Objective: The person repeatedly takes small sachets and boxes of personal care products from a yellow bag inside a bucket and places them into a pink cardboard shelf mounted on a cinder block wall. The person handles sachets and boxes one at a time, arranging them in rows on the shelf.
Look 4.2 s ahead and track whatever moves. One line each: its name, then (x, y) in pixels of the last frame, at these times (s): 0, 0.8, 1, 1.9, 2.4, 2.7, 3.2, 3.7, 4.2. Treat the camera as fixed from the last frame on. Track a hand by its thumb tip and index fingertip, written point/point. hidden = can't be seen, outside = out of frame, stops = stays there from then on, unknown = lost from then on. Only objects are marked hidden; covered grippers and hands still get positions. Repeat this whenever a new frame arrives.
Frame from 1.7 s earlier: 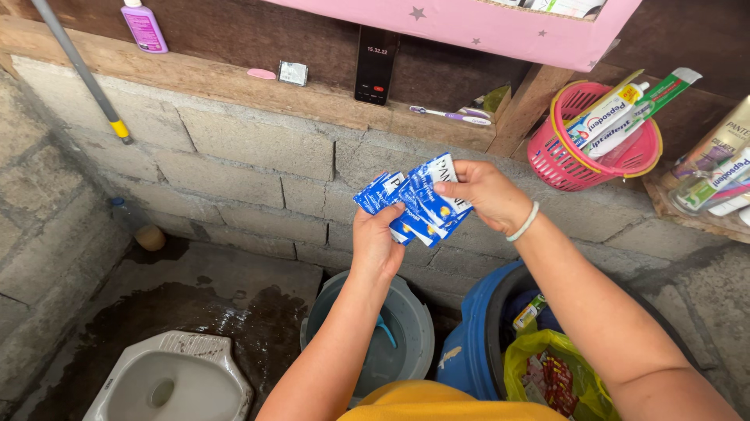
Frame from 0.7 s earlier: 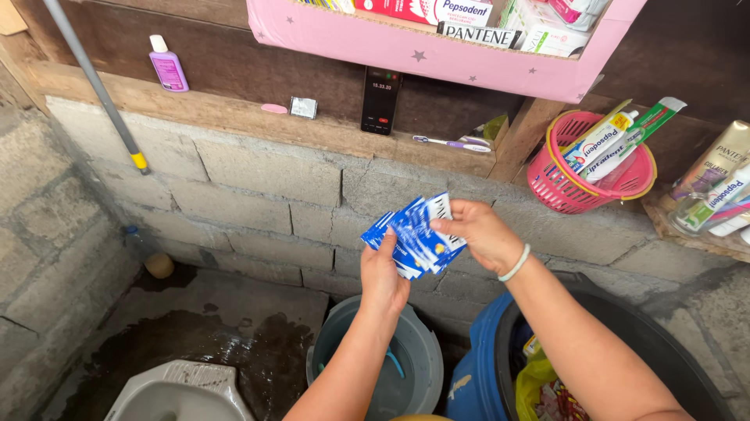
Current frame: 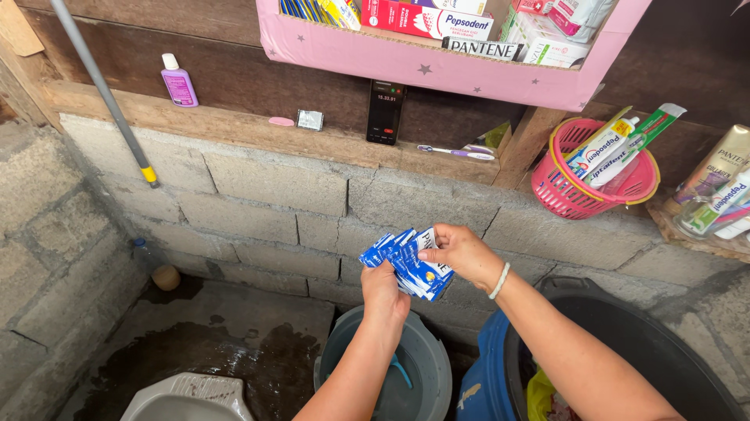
bunch of blue and white Pantene sachets: (409, 262) (425, 261) (434, 270) (470, 309) (428, 264) (416, 242) (416, 230) (414, 237) (403, 229)
left hand: (396, 247)/(395, 241) (391, 257)/(404, 252) (399, 269)/(410, 264) (443, 305)/(454, 298) (406, 257)/(411, 247) (395, 233)/(401, 224) (384, 219)/(398, 213) (390, 217)/(405, 218) (402, 214)/(400, 208)
right hand: (420, 255)/(417, 247) (446, 245)/(438, 238) (462, 254)/(452, 246) (490, 291)/(477, 282) (447, 251)/(437, 244) (432, 230)/(424, 224) (430, 218)/(426, 213) (422, 228)/(420, 218) (437, 229)/(428, 222)

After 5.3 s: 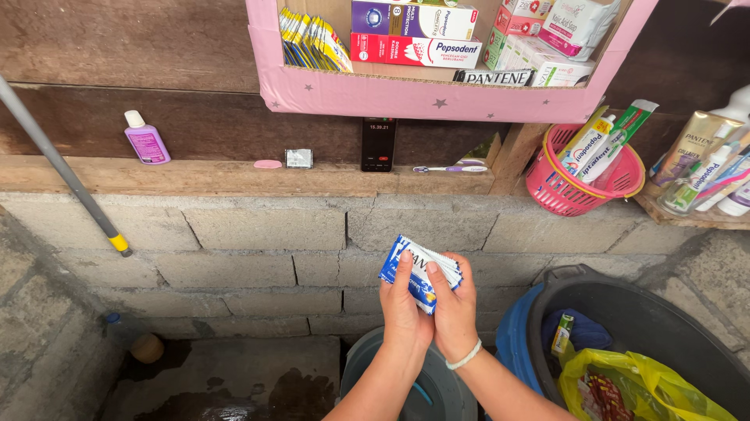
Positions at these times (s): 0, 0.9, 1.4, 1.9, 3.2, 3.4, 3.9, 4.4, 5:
bunch of blue and white Pantene sachets: (418, 271) (414, 266) (395, 254) (407, 234) (385, 74) stops
left hand: (403, 254)/(409, 251) (402, 247)/(406, 242) (392, 241)/(399, 233) (389, 210)/(394, 206) (377, 81)/(373, 69) (376, 77)/(372, 72) (369, 90)/(362, 90) (363, 80)/(361, 74) (384, 15)/(370, 21)
right hand: (432, 267)/(436, 258) (442, 244)/(438, 235) (404, 258)/(406, 221) (414, 223)/(416, 210) (377, 66)/(375, 58) (376, 75)/(377, 60) (381, 90)/(383, 65) (378, 72)/(383, 53) (376, 75)/(372, 65)

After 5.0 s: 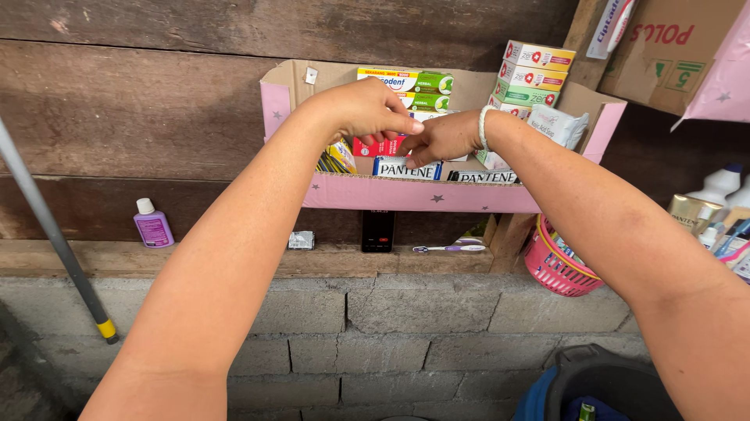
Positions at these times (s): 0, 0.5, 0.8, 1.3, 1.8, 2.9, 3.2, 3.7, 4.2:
left hand: (418, 131)/(402, 132) (430, 146)/(415, 137) (404, 135)/(397, 139) (403, 133)/(407, 136) (401, 158)/(411, 152) (416, 173)/(408, 148) (402, 171)/(399, 158) (406, 174)/(393, 162) (399, 179)/(388, 165)
right hand: (406, 171)/(399, 161) (405, 171)/(400, 158) (418, 151)/(424, 147) (410, 145)/(412, 151) (407, 134)/(417, 153) (408, 147)/(414, 148) (411, 150)/(415, 149) (402, 153)/(401, 147) (407, 166)/(405, 153)

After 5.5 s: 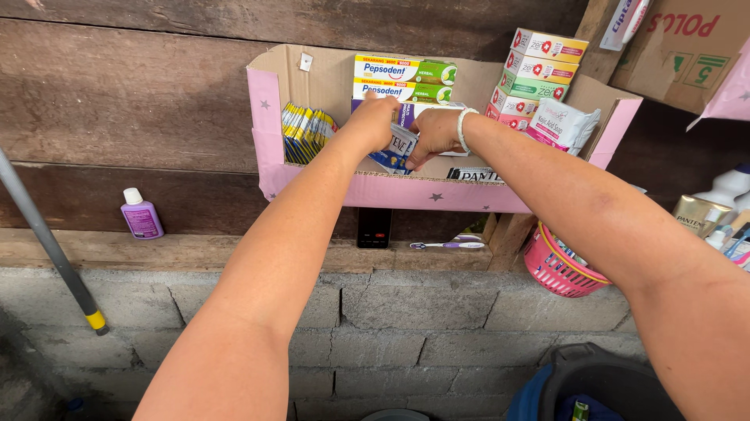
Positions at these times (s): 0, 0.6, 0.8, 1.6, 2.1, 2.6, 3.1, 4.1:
left hand: (384, 144)/(395, 109) (390, 145)/(418, 113) (391, 142)/(420, 114) (388, 128)/(418, 99) (386, 127)/(415, 97) (382, 129)/(410, 98) (377, 111)/(391, 74) (399, 331)/(403, 305)
right hand: (412, 169)/(406, 154) (443, 141)/(437, 117) (503, 89)/(497, 70) (554, 35)/(531, 3) (546, 40)/(521, 13) (435, 123)/(438, 102) (389, 153)/(399, 146) (383, 144)/(404, 147)

